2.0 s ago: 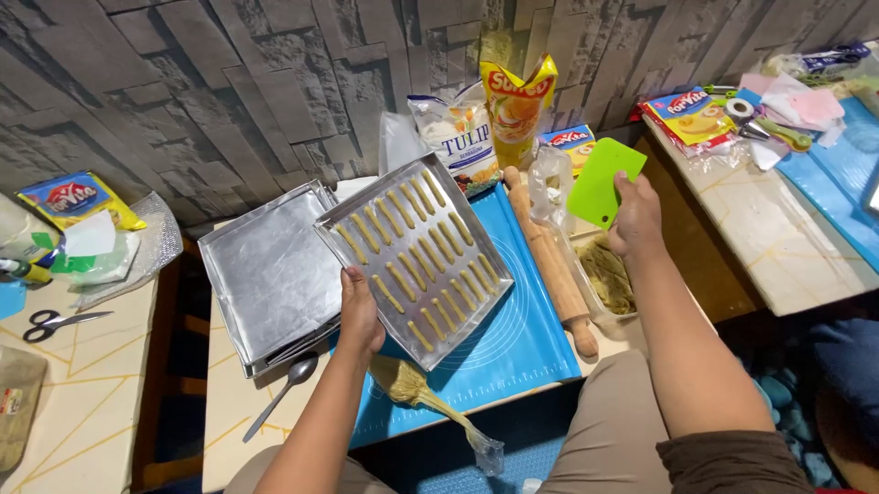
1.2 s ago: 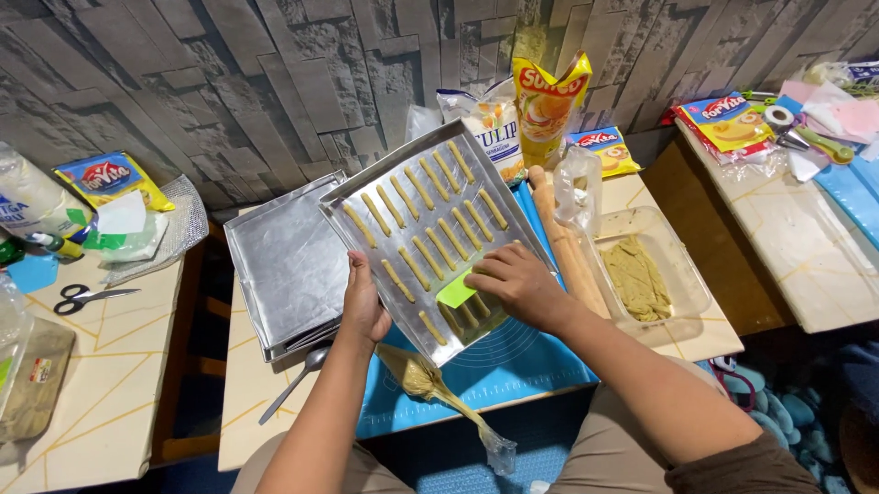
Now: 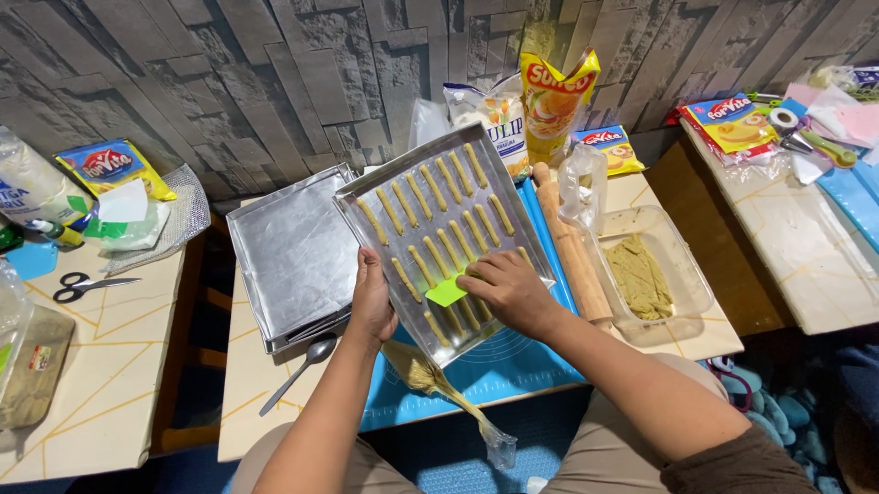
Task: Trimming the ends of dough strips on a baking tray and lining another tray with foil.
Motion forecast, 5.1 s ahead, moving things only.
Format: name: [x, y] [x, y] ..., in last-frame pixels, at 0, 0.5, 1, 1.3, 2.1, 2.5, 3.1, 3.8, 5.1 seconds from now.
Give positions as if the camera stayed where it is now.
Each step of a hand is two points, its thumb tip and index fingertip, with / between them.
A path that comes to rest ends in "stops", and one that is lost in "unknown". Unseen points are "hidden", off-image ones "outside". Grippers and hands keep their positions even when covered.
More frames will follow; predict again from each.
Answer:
metal baking tray with dough strips: [445, 243] [444, 243] [443, 244] [437, 242] [435, 243] [433, 242] [426, 238] [419, 234] [442, 250]
green plastic dough scraper: [450, 290] [449, 290] [452, 292] [459, 281] [472, 273] [479, 266] [483, 262] [486, 260] [444, 306]
left hand: [362, 247]/[373, 237] [358, 250]/[377, 238] [360, 248]/[373, 237] [355, 248]/[364, 239] [349, 256]/[360, 246] [347, 251]/[361, 239] [337, 258]/[350, 247] [332, 257]/[349, 244] [368, 240]/[365, 241]
right hand: [466, 282]/[459, 281] [464, 284]/[457, 283] [465, 282]/[458, 284] [476, 276]/[469, 278] [490, 263]/[483, 269] [497, 255]/[493, 261] [500, 252]/[495, 258] [501, 249]/[496, 256] [454, 298]/[447, 299]

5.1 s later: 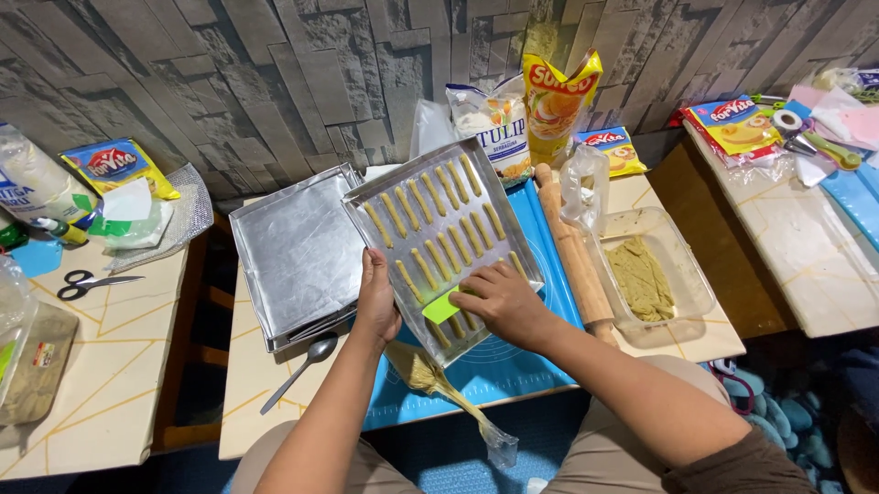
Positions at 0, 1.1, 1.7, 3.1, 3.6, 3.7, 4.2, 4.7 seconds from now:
metal baking tray with dough strips: [444, 248] [452, 254] [439, 246] [430, 241] [425, 239] [425, 240] [427, 241] [452, 253]
green plastic dough scraper: [446, 305] [444, 308] [441, 314] [469, 276] [483, 264] [483, 264] [485, 258] [495, 236]
left hand: [370, 238]/[367, 240] [380, 255]/[379, 250] [359, 244]/[370, 235] [346, 251]/[361, 239] [341, 257]/[355, 246] [340, 250]/[355, 238] [344, 250]/[360, 239] [379, 253]/[383, 245]
right hand: [456, 297]/[449, 298] [459, 298]/[452, 302] [456, 303]/[446, 305] [483, 264]/[479, 270] [501, 251]/[497, 260] [501, 252]/[497, 262] [512, 250]/[498, 256] [524, 234]/[503, 231]

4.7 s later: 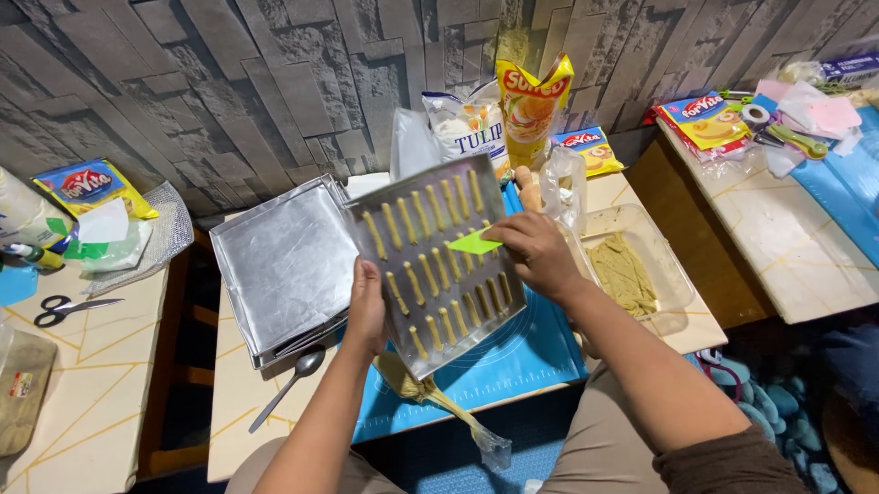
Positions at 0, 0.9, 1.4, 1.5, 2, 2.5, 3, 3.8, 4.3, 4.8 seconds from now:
metal baking tray with dough strips: [435, 261] [440, 253] [433, 244] [434, 243] [440, 246] [441, 246] [444, 247] [451, 248] stops
green plastic dough scraper: [477, 242] [479, 240] [479, 238] [476, 238] [476, 237] [473, 239] [465, 248] [449, 259] stops
left hand: [362, 265]/[367, 255] [368, 265]/[371, 241] [361, 251]/[357, 232] [362, 253]/[357, 233] [376, 265]/[368, 241] [375, 265]/[365, 242] [378, 266]/[368, 242] [384, 267]/[373, 243] stops
right hand: [504, 239]/[484, 237] [504, 236]/[488, 237] [499, 242]/[481, 238] [498, 244]/[477, 239] [493, 246]/[471, 238] [490, 248]/[467, 238] [482, 255]/[461, 247] [464, 268]/[443, 258] stops

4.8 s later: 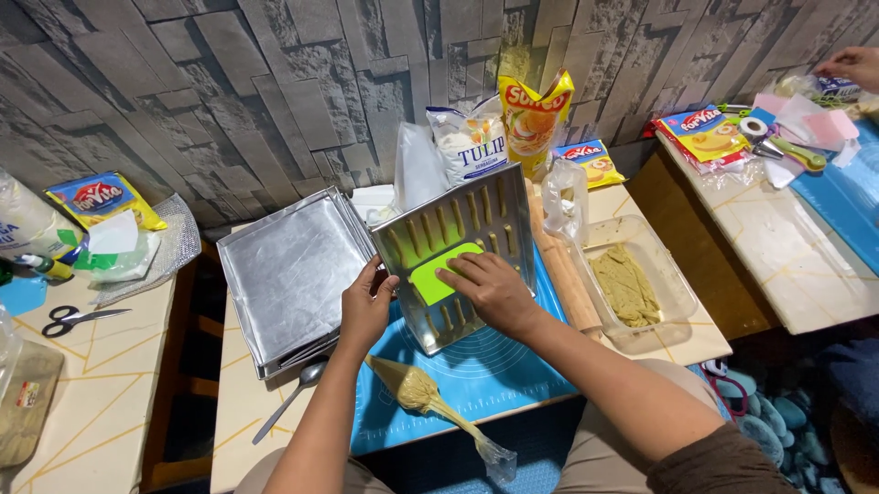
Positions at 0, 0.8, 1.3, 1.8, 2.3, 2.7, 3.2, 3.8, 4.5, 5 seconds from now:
green plastic dough scraper: [445, 273] [479, 252] [490, 241] [494, 239] [490, 224] [492, 201] [493, 209] [488, 214] [476, 219] [464, 228]
right hand: [459, 281]/[439, 272] [493, 254]/[477, 251] [507, 244]/[489, 239] [511, 241]/[494, 238] [508, 229]/[486, 224] [510, 205]/[490, 194] [506, 212]/[488, 203] [499, 216]/[484, 208] [485, 223]/[470, 213] [474, 230]/[457, 221]

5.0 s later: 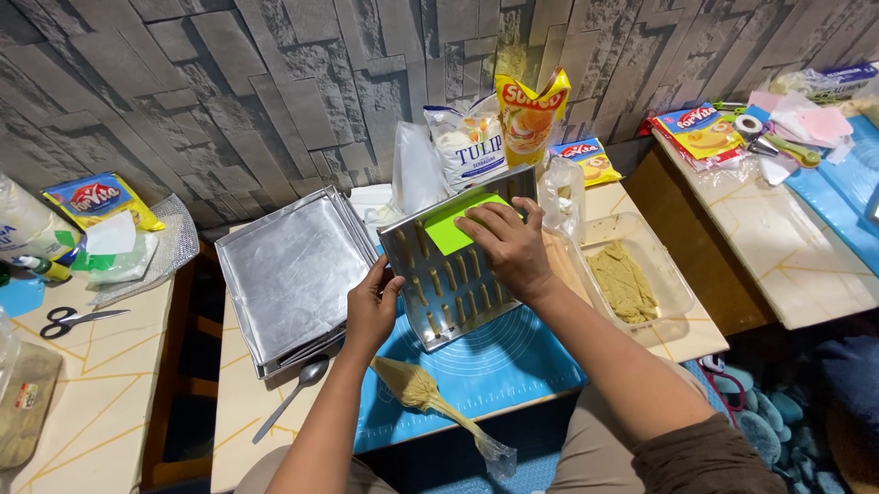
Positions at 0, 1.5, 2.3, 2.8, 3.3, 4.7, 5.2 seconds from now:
green plastic dough scraper: [463, 225] [452, 236] [440, 279] [442, 273] [446, 267] [487, 246] [498, 246]
right hand: [473, 227]/[457, 218] [467, 241]/[453, 231] [451, 283]/[434, 279] [454, 280]/[434, 273] [455, 270]/[441, 265] [501, 252]/[484, 245] [514, 249]/[495, 244]

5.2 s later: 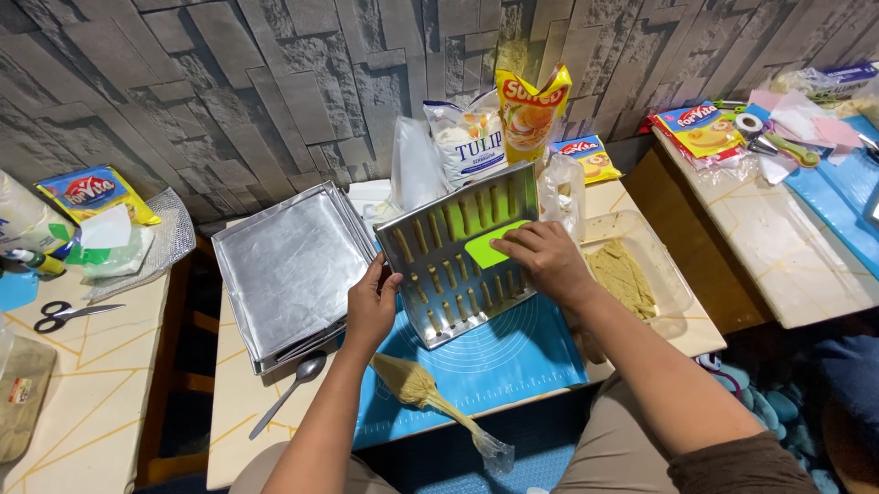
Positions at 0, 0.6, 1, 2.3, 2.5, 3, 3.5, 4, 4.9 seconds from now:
metal baking tray with dough strips: [459, 252] [458, 253] [457, 252] [452, 248] [448, 246] [451, 248] [451, 248] [452, 248] [441, 247]
green plastic dough scraper: [497, 244] [501, 236] [502, 233] [492, 287] [489, 289] [472, 297] [461, 301] [449, 307] [472, 262]
right hand: [513, 247]/[494, 242] [518, 239]/[499, 236] [517, 235]/[499, 231] [504, 291]/[489, 287] [499, 294]/[482, 290] [483, 302]/[464, 296] [472, 306]/[453, 299] [458, 311]/[442, 305] [480, 277]/[485, 268]

